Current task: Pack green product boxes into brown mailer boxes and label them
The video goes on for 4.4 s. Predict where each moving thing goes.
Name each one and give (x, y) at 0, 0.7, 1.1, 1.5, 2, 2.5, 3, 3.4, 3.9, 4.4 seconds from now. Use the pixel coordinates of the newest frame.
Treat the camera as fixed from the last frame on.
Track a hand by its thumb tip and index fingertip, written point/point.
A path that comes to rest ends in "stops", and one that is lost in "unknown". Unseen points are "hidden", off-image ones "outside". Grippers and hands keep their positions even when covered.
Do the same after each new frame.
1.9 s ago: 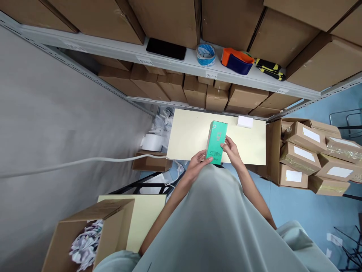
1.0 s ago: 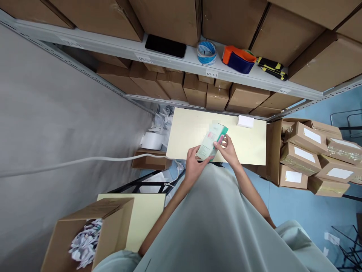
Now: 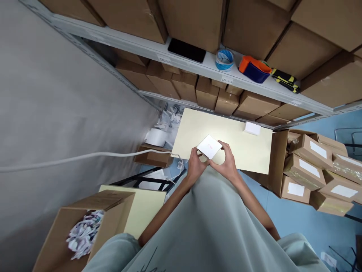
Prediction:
green product box: (209, 148) (184, 119) (184, 119) (187, 120) stops
left hand: (208, 159)/(201, 149) (184, 130)/(178, 126) (179, 134)/(178, 129) (150, 153)/(153, 152) (129, 245)/(136, 238) outside outside outside outside outside
right hand: (209, 159)/(217, 140) (181, 128)/(185, 119) (183, 132)/(186, 129) (184, 145)/(184, 142) (171, 205)/(168, 199) outside outside outside outside unknown

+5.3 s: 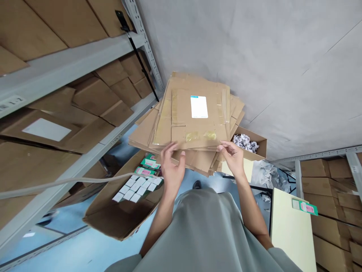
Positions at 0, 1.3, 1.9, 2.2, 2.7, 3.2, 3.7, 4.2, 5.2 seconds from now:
brown mailer box with white label: (199, 116) (277, 169) (304, 237) (316, 264) outside outside (308, 252) (307, 258) (304, 256)
left hand: (183, 152)/(179, 146) (275, 183)/(269, 178) (327, 249)/(319, 244) (336, 263)/(330, 263) (342, 258)/(339, 263) (336, 251)/(333, 260) (326, 244)/(323, 236) (317, 238)/(318, 237) (317, 250)/(317, 247)
right hand: (219, 147)/(219, 143) (295, 214)/(292, 210) outside outside outside outside outside outside outside

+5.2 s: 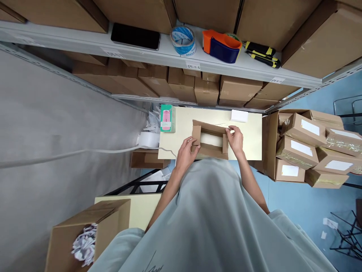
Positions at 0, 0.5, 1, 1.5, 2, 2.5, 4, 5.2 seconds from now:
brown mailer box with white label: (211, 140) (211, 140) (212, 140) (214, 139) (213, 135) (213, 131) stops
orange and blue tape dispenser: (222, 46) (222, 46) (222, 46) (222, 46) (222, 46) (222, 46) (221, 45) (214, 143)
left hand: (199, 146)/(198, 140) (200, 141)/(196, 134) (204, 149)/(196, 130) (202, 138)/(201, 136) (201, 134)/(199, 133) (202, 130)/(201, 129) (215, 66)/(223, 42) (199, 138)/(201, 133)
right hand: (227, 128)/(227, 128) (227, 136)/(229, 130) (225, 145)/(226, 139) (226, 143)/(228, 140) (227, 135)/(227, 133) (226, 132)/(225, 128) (219, 55)/(222, 49) (210, 151)/(217, 150)

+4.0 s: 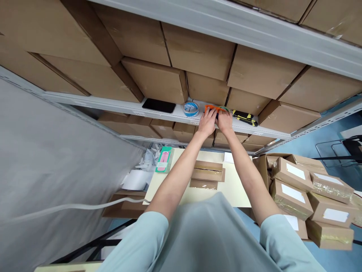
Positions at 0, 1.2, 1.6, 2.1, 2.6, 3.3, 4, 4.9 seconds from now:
orange and blue tape dispenser: (217, 113) (208, 188) (207, 191) (206, 192) (210, 194) (210, 192) (216, 171) (216, 170)
left hand: (212, 125)/(218, 111) (194, 183)/(197, 178) (194, 184)/(197, 181) (194, 184)/(195, 185) (195, 183)/(196, 184) (190, 183)/(190, 185) (186, 169)/(184, 170) (194, 168)/(193, 169)
right hand: (215, 118)/(217, 114) (204, 197)/(211, 196) (203, 201)/(209, 200) (204, 201)/(210, 200) (208, 202)/(215, 199) (211, 202)/(218, 195) (216, 178)/(224, 176) (216, 177)/(223, 174)

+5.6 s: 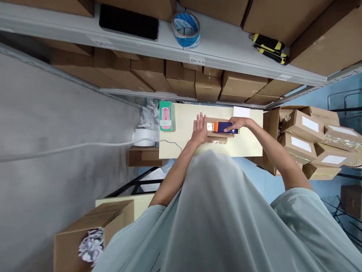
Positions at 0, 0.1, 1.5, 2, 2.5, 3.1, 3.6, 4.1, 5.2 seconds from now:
brown mailer box with white label: (215, 129) (216, 129) (219, 128) (219, 128) (220, 129) (220, 139) (216, 141) (216, 141) (215, 138)
orange and blue tape dispenser: (226, 128) (227, 128) (253, 127) (248, 128) (242, 131) (242, 125) (233, 48) (230, 37) (235, 50)
left hand: (216, 142)/(205, 115) (216, 142)/(206, 115) (219, 137)/(205, 116) (219, 138)/(205, 115) (217, 138)/(206, 117) (224, 142)/(214, 118) (238, 92)/(223, 56) (221, 114)/(206, 94) (217, 141)/(203, 131)
right hand: (223, 136)/(231, 131) (224, 136)/(232, 131) (252, 129)/(253, 127) (241, 133)/(243, 130) (236, 136)/(238, 132) (239, 131)/(242, 128) (232, 61)/(235, 57) (231, 48)/(238, 37) (226, 135)/(230, 128)

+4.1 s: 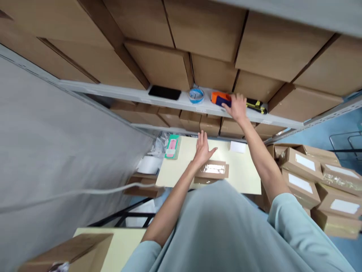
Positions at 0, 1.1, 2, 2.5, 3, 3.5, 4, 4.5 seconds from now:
left hand: (216, 148)/(206, 133) (213, 173)/(202, 162) (208, 167)/(197, 161) (209, 165)/(196, 158) (203, 163)/(196, 158) (207, 167)/(194, 161) (207, 165)/(195, 160) (199, 162)/(194, 159)
right hand: (224, 105)/(229, 99) (223, 168)/(228, 161) (214, 167)/(226, 161) (216, 164)/(229, 161) (226, 164)/(227, 161) (217, 167)/(228, 162) (215, 163)/(229, 161) (225, 165)/(227, 162)

